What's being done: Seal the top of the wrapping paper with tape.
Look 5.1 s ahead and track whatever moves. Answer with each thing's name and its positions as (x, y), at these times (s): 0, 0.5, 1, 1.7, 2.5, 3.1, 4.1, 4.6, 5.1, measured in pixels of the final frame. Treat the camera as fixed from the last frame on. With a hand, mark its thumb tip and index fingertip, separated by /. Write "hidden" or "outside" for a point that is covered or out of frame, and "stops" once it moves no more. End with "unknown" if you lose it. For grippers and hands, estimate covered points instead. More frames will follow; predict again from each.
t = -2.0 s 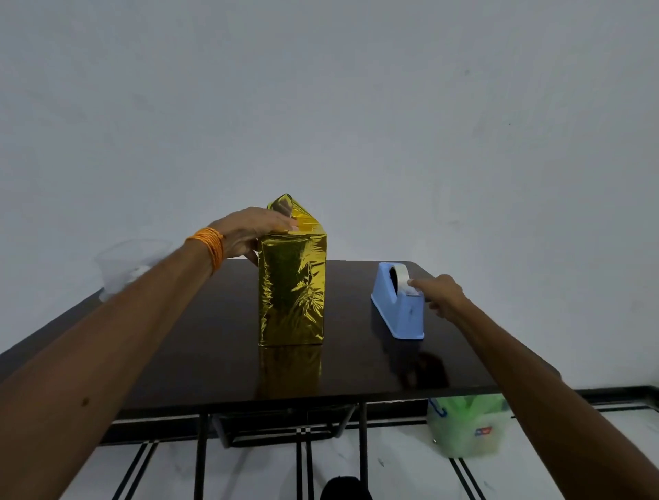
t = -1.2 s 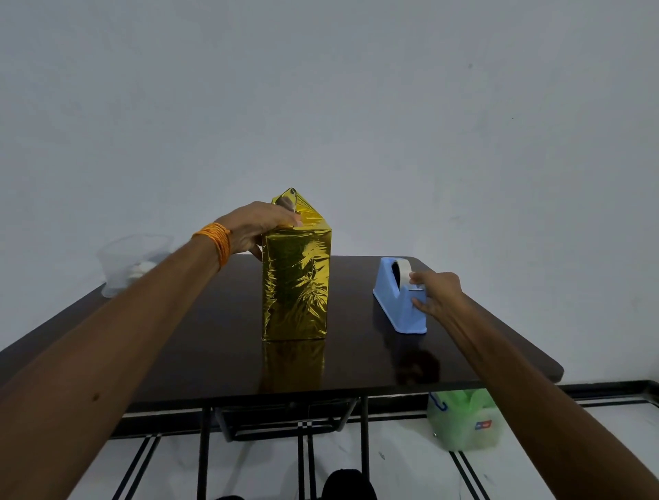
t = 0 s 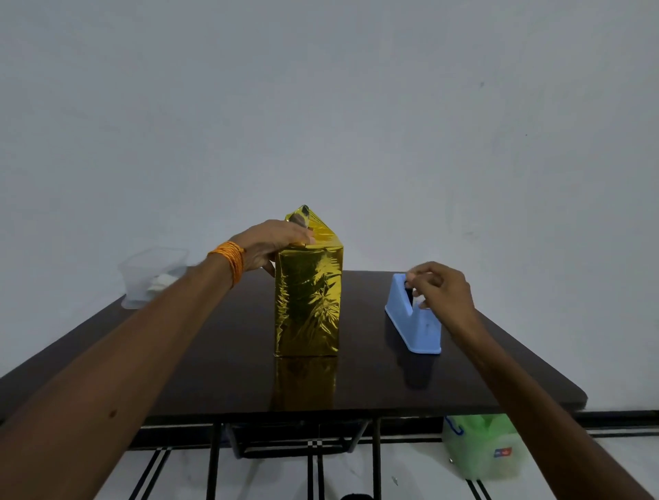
piece of clear tape: (410, 277) (323, 172) (298, 201) (315, 219) hidden hidden hidden hidden hidden
left hand: (316, 241)/(314, 237) (319, 243)/(316, 235) (318, 245)/(316, 242) (318, 245)/(317, 240) (320, 236)/(316, 230) (306, 246)/(295, 216) (326, 177)/(315, 172) (410, 257)/(413, 255) (431, 329)/(416, 320)
right hand: (411, 277)/(407, 280) (323, 222)/(322, 171) (312, 234)/(298, 202) (315, 238)/(315, 219) (312, 244)/(317, 237) (307, 240)/(316, 236) (360, 217)/(363, 227) (438, 276)/(442, 287) (428, 304)/(432, 311)

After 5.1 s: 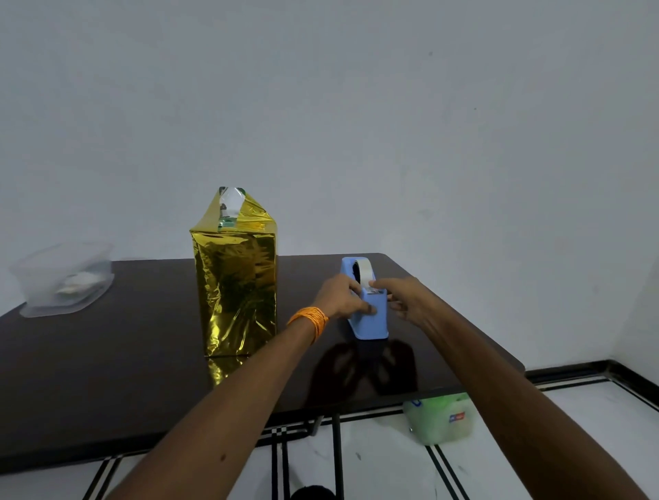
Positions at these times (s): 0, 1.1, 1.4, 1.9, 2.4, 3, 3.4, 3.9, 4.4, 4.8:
box wrapped in gold foil paper: (237, 280) (237, 280) (237, 280) (237, 280) (237, 280) (217, 279) stops
piece of clear tape: hidden (375, 296) (376, 299) (387, 286) (331, 189) (251, 182) (250, 187) (251, 188) (249, 187) (246, 183)
left hand: (375, 311)/(361, 304) (376, 310)/(362, 299) (377, 311)/(362, 302) (352, 303)/(355, 285) (317, 168)/(330, 162) (200, 216)/(233, 215) (236, 217)/(235, 220) (196, 196)/(200, 203) (224, 221)/(231, 223) (233, 225)/(237, 218)
right hand: (373, 286)/(377, 293) (374, 296)/(380, 306) (379, 302)/(390, 316) (391, 283)/(389, 288) (331, 201)/(329, 192) (258, 200)/(252, 181) (259, 205)/(252, 185) (261, 207)/(251, 186) (257, 204)/(250, 184) (254, 200)/(245, 183)

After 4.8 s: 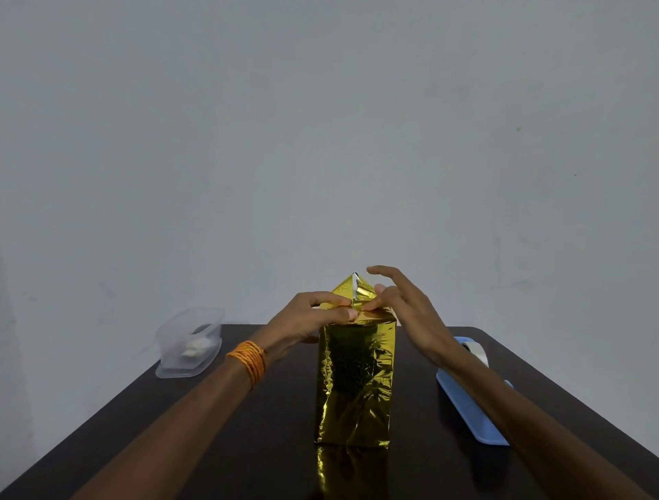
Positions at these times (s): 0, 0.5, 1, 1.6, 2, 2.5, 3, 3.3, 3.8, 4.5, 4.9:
piece of clear tape: (368, 271) (352, 287) (353, 300) hidden hidden hidden hidden hidden hidden hidden hidden
left hand: (354, 310)/(354, 301) (356, 308)/(354, 299) (355, 306)/(354, 299) (354, 311)/(352, 309) (356, 310)/(352, 305) (358, 310)/(354, 300) (358, 310)/(355, 299) (330, 273)/(333, 273) (455, 279)/(464, 275) (496, 402)/(470, 397) (498, 405)/(472, 390)
right hand: (376, 287)/(366, 270) (360, 293)/(348, 281) (353, 299)/(333, 262) (346, 304)/(334, 268) (344, 298)/(356, 258) (357, 301)/(370, 273) (375, 298)/(374, 290) (407, 300)/(409, 295) (490, 334)/(486, 339) (490, 378)/(495, 383) (485, 362)/(494, 372)

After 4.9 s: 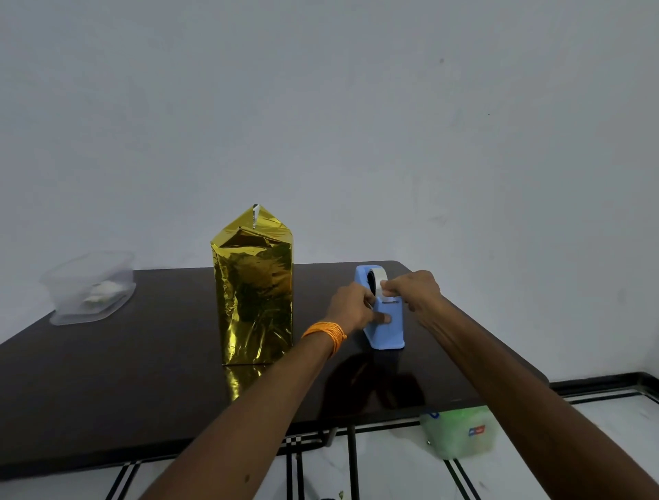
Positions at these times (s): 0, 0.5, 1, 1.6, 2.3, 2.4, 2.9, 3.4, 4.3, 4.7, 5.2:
piece of clear tape: hidden (392, 307) (407, 314) (319, 203) (278, 196) (279, 196) (274, 193) (280, 189) (285, 176) (288, 173) (301, 201)
left hand: (391, 319)/(373, 310) (392, 320)/(375, 314) (385, 326)/(373, 309) (300, 170)/(309, 170) (246, 234)/(250, 219) (252, 218)/(255, 210) (258, 199)/(260, 203) (262, 207)/(259, 213) (264, 207)/(262, 205) (265, 210)/(263, 210) (269, 208)/(266, 211)
right hand: (383, 284)/(389, 291) (393, 310)/(395, 320) (412, 312)/(417, 328) (304, 258)/(321, 204) (265, 236)/(282, 194) (266, 234)/(281, 193) (261, 228)/(275, 190) (272, 218)/(282, 185) (262, 214)/(286, 172) (265, 215)/(287, 171) (290, 236)/(300, 200)

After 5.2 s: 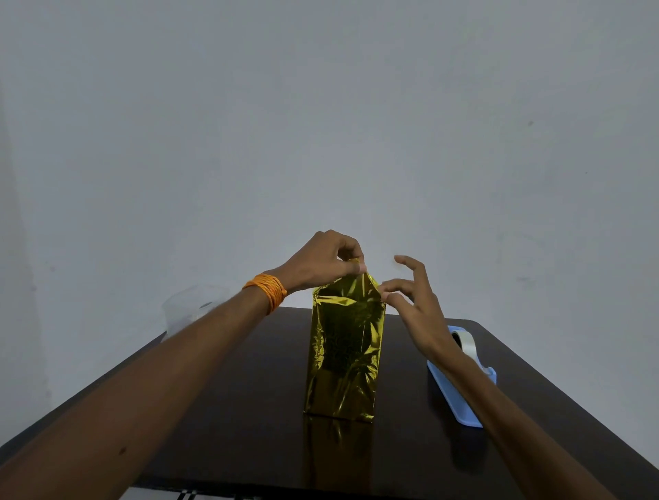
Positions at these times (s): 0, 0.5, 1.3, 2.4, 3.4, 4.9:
piece of clear tape: (395, 260) (404, 264) (386, 264) (383, 267) (394, 261) (362, 287)
left hand: (364, 264)/(361, 267) (366, 279)/(362, 280) (365, 272)/(361, 270) (333, 260)/(331, 253) (344, 285)/(351, 285) (344, 285)/(350, 284)
right hand: (383, 292)/(393, 258) (392, 292)/(403, 263) (364, 292)/(383, 263) (361, 295)/(378, 267) (395, 261)/(394, 262) (359, 285)/(360, 261)

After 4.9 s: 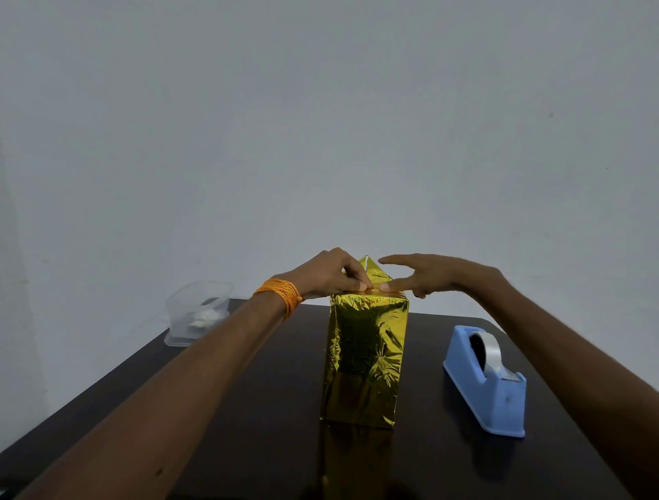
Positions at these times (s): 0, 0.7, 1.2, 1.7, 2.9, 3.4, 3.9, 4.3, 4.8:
box wrapped in gold foil paper: (364, 349) (371, 354) (387, 365) (456, 407) (456, 407) (456, 407) (456, 407) (456, 407) (394, 370)
piece of clear tape: hidden hidden hidden hidden (516, 382) (524, 408) (487, 330) (442, 298) (358, 256)
left hand: (363, 284)/(369, 283) (361, 285)/(367, 281) (357, 277)/(365, 269) (468, 325)/(476, 326) (510, 403)/(488, 387) (500, 405)/(482, 382) (486, 325)/(473, 335) (446, 294)/(439, 295) (365, 262)/(351, 260)
right hand: (380, 284)/(378, 258) (380, 281)/(382, 281) (433, 288)/(430, 288) (512, 349)/(531, 369) (514, 384)/(521, 396) (524, 405)/(533, 426) (506, 319)/(478, 345) (460, 281)/(428, 302) (379, 290)/(391, 281)

